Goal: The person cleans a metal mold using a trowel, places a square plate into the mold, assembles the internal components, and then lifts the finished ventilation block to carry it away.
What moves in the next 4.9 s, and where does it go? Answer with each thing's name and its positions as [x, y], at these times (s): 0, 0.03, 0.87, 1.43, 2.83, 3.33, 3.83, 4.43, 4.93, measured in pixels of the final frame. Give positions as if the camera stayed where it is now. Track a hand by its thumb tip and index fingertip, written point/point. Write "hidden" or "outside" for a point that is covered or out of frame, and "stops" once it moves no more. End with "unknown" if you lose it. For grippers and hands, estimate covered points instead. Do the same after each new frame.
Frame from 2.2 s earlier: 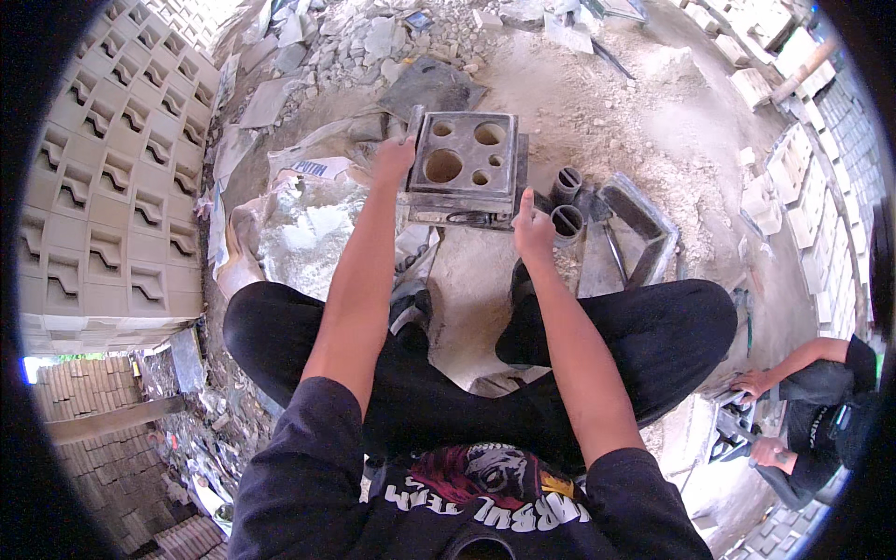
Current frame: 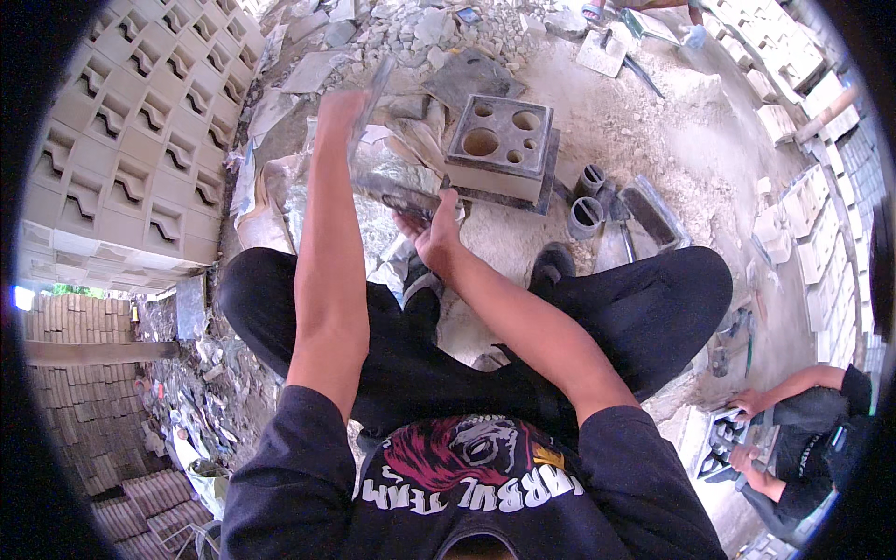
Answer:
L-shaped metal mold wall: [375, 175] [377, 165] [673, 251] [669, 280] [637, 252] stops
square metal plate with round holes: [501, 136] [501, 136] [501, 136] [501, 136] [501, 136] [501, 136] [505, 134] [512, 144] [507, 163]
left hand: [366, 96]/[357, 103] [373, 82]/[362, 88] [654, 202]/[643, 210] [661, 229]/[657, 237] [474, 78]/[468, 78] [476, 86]/[471, 89] [472, 82]/[469, 90] [470, 114]/[455, 122] [470, 142]/[451, 143]
right hand: [445, 188]/[418, 193] [449, 180]/[420, 184] [752, 219]/[750, 226] [712, 279]/[711, 285] [579, 114]/[591, 108] [560, 123]/[587, 131] [564, 130]/[587, 139] [558, 132]/[578, 145] [550, 151]/[570, 164]

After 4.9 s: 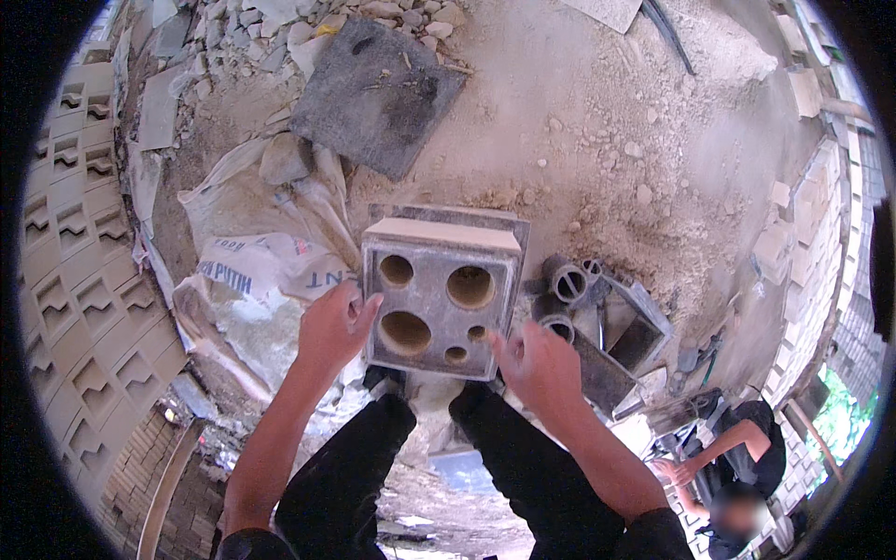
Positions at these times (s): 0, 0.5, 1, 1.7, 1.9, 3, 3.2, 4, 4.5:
left hand: [378, 301]/[352, 310] [379, 287]/[358, 295] [383, 286]/[364, 292] [384, 282]/[365, 287] [384, 291]/[364, 295] unknown
right hand: [498, 338]/[525, 350] [492, 318]/[517, 325] [500, 307]/[520, 307] [500, 302]/[519, 298] [501, 305]/[521, 299] unknown

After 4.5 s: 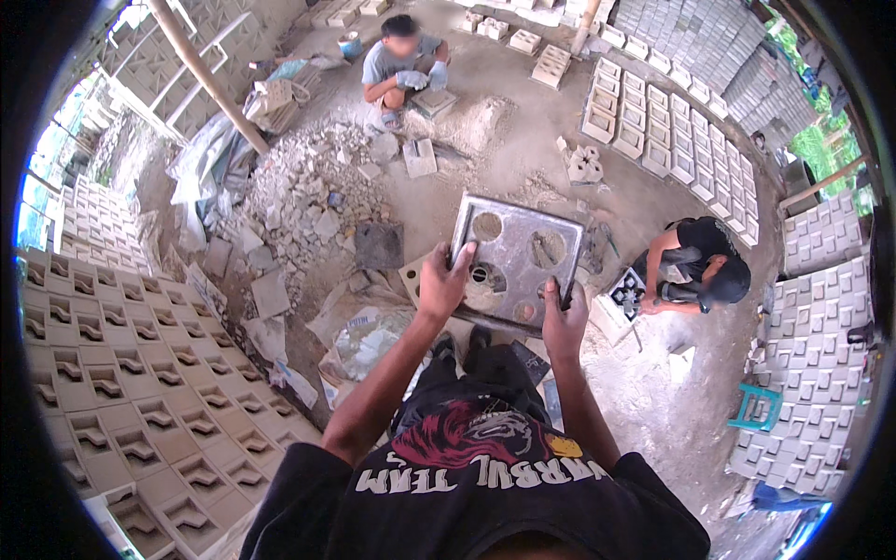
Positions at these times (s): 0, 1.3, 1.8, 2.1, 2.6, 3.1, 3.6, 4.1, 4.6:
square metal plate with round holes: [514, 263] [517, 282] [512, 267] stops
left hand: [474, 248]/[465, 265] [498, 291]/[494, 290] [500, 278]/[501, 280] [496, 284]/[496, 289] [417, 334]/[429, 342] [387, 315]/[399, 320] [394, 298]/[410, 295] [408, 292]/[413, 289] [406, 295]/[413, 291]
right hand: [553, 283]/[554, 288] [525, 289]/[539, 286] [525, 270]/[535, 268] [523, 277]/[533, 269] [489, 331]/[493, 331] [476, 290]/[478, 295] [470, 275]/[468, 283] stops

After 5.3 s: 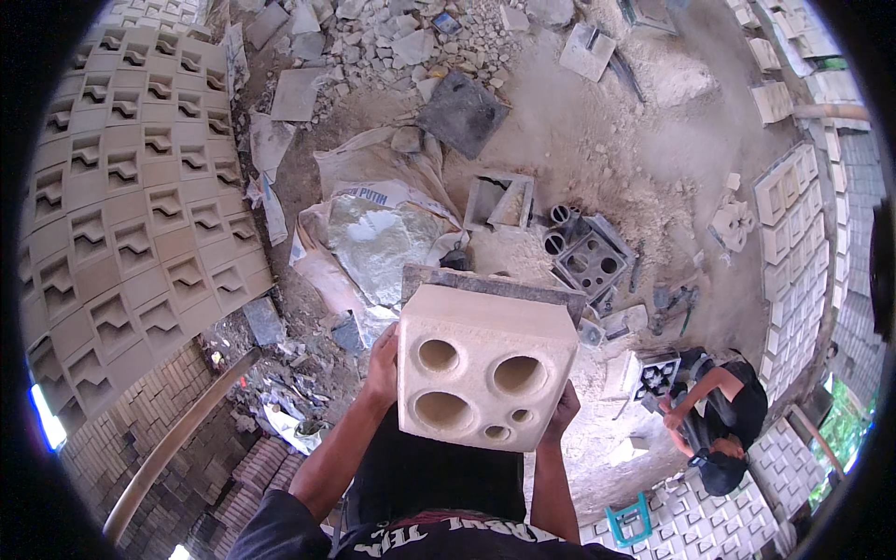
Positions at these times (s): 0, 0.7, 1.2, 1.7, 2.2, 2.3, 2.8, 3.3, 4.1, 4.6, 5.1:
beige ventilation block with round holes: [483, 378] [503, 509] hidden hidden hidden hidden outside outside [751, 532] [775, 518] [857, 392]
dark square base board: [490, 329] [497, 460] outside hidden hidden hidden outside [551, 558] [721, 515] [752, 500] [835, 371]
left hand: [400, 329]/[419, 323] [316, 399]/[362, 372] unknown
right hand: [559, 380]/[543, 386] [617, 450]/[624, 424] outside/[738, 549] unknown

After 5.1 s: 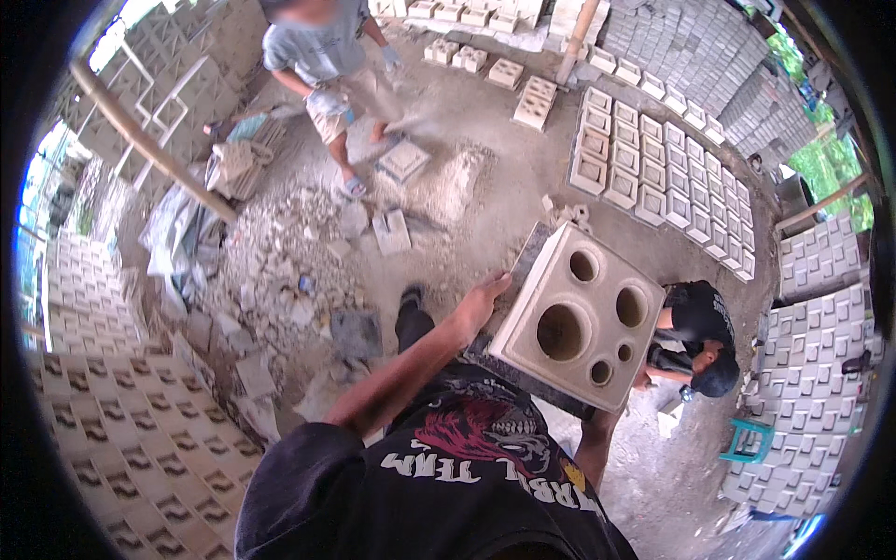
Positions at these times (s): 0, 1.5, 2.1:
beige ventilation block with round holes: [584, 316] [563, 37] [527, 0]
dark square base board: [560, 325] [558, 41] [522, 2]
left hand: [507, 276]/[520, 278] [516, 25]/[523, 30] outside
right hand: [619, 384]/[616, 367] [600, 55]/[593, 58] [554, 15]/[549, 17]

